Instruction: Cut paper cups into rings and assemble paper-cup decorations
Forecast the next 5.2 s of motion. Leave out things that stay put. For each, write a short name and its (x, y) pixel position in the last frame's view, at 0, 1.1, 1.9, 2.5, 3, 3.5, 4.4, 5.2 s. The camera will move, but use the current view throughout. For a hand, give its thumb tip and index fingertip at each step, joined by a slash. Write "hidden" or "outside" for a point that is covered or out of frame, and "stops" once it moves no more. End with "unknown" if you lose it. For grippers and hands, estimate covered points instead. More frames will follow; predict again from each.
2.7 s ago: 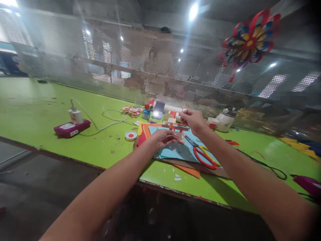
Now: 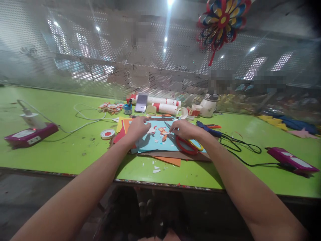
orange paper strip: (165, 133) (164, 124) (160, 119) (162, 118) (144, 111) (158, 121) (161, 129) (163, 124)
left hand: (149, 124)/(149, 121) (160, 122)/(161, 123) (161, 122)/(159, 123) (162, 119)/(160, 119) (144, 113)/(142, 112) (160, 123)/(157, 123) (162, 131)/(160, 131) (148, 121)/(151, 121)
right hand: (174, 132)/(169, 133) (170, 126)/(169, 130) (166, 130)/(167, 130) (159, 126)/(161, 130) unknown

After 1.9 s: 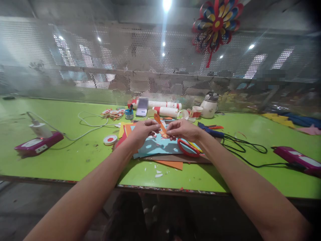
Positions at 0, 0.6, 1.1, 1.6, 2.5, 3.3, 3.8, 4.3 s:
orange paper strip: (160, 123) (162, 122) (144, 116) (158, 126) (162, 133) (163, 128) stops
paper cup base with red and white petals: (149, 135) (149, 135) (149, 135) (149, 135) (149, 135) (149, 135) (152, 135) (160, 130)
left hand: (161, 126)/(159, 127) (163, 123)/(161, 124) (145, 118)/(142, 117) (160, 127)/(157, 128) (162, 135)/(160, 135) (149, 125)/(151, 125) (146, 134)/(146, 134) (151, 131)/(153, 131)
right hand: (167, 134)/(168, 134) (159, 130)/(162, 134) unknown

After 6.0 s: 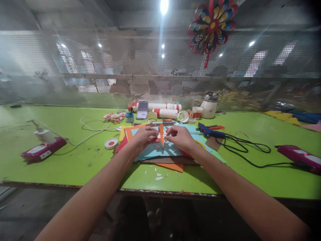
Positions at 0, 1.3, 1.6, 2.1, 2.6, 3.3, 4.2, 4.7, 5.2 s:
orange paper strip: (161, 135) (166, 143) (165, 145) (166, 142) (166, 140) (165, 140) (165, 145) (165, 150) (166, 149)
paper cup base with red and white petals: (161, 136) (167, 143) (166, 143) (167, 143) (166, 142) (166, 142) (167, 147) (168, 151) (168, 151)
left hand: (160, 134)/(157, 132) (164, 139)/(162, 137) (165, 138)/(162, 136) (164, 139)/(162, 136) (166, 139)/(162, 132) (169, 140)/(163, 132) (166, 145)/(168, 139) (167, 149)/(169, 144) (167, 150)/(168, 144)
right hand: (165, 138)/(168, 138) (170, 129)/(170, 130) (168, 134)/(168, 132) (174, 129)/(171, 128) (170, 134)/(170, 137) (170, 134)/(170, 136) (171, 132)/(168, 133) (171, 137)/(170, 139) (171, 137)/(171, 140)

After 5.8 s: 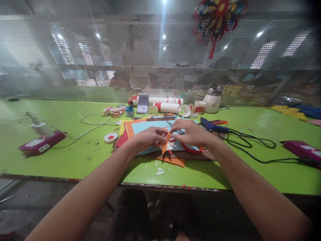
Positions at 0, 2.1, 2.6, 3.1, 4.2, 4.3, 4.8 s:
orange paper strip: (166, 143) (157, 130) hidden hidden (160, 128) stops
paper cup base with red and white petals: (169, 145) (152, 127) hidden hidden (163, 129) stops
white paper cup ring with red dot: (111, 137) (111, 137) (107, 139) (138, 119) (174, 123) stops
left hand: (167, 143)/(168, 139) (155, 118)/(156, 118) unknown
right hand: (172, 134)/(169, 136) (142, 118)/(139, 117) (105, 143)/(104, 138) (136, 126)/(129, 112) (170, 127)/(173, 112) (170, 127)/(174, 110) (168, 127)/(173, 115)

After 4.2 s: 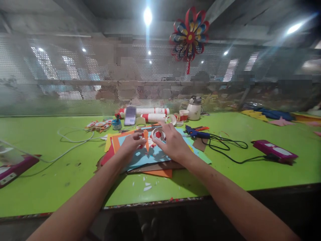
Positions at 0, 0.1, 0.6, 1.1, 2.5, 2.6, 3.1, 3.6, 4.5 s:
white paper cup ring with red dot: (159, 135) (159, 135) (158, 137) (157, 137) (153, 138) (152, 138) (149, 140) stops
right hand: (155, 139)/(156, 125) (155, 139)/(157, 122) (153, 139)/(157, 127) (152, 141)/(156, 124) (151, 142)/(151, 128) (150, 142)/(151, 130) (149, 141)/(150, 132) (150, 141)/(151, 136) (152, 140)/(151, 135)

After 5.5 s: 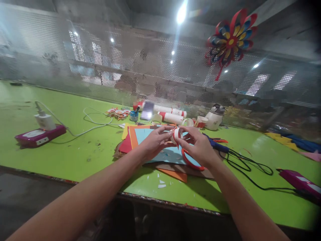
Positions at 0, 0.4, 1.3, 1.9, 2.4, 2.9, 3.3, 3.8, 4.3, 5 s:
orange paper strip: (175, 136) (177, 132) (181, 131) (183, 127) (183, 126) (182, 125) (181, 126) (182, 124) (176, 124) (175, 126)
paper cup base with red and white petals: (173, 136) (174, 132) (178, 130) (179, 128) (179, 128) (178, 129) (178, 129) (179, 129) (177, 128) (180, 130)
white paper cup ring with red dot: (177, 136) (179, 133) (184, 132) (186, 132) (185, 131) (184, 131) (184, 131) (185, 130) (180, 133) (180, 135)
left hand: (175, 133)/(177, 129) (175, 132)/(177, 124) (178, 134)/(180, 122) (179, 136)/(182, 120) (180, 134)/(183, 119) (179, 134)/(181, 121) (180, 134)/(182, 122) (182, 136)/(184, 122) (180, 132)/(181, 125) (178, 132)/(180, 124)
right hand: (177, 139)/(177, 128) (179, 140)/(182, 124) (184, 142)/(188, 123) (188, 143)/(193, 122) (186, 143)/(192, 121) (185, 140)/(188, 121) (184, 140)/(187, 121) (183, 141)/(190, 121) (180, 142)/(187, 124) (187, 136)/(184, 132)

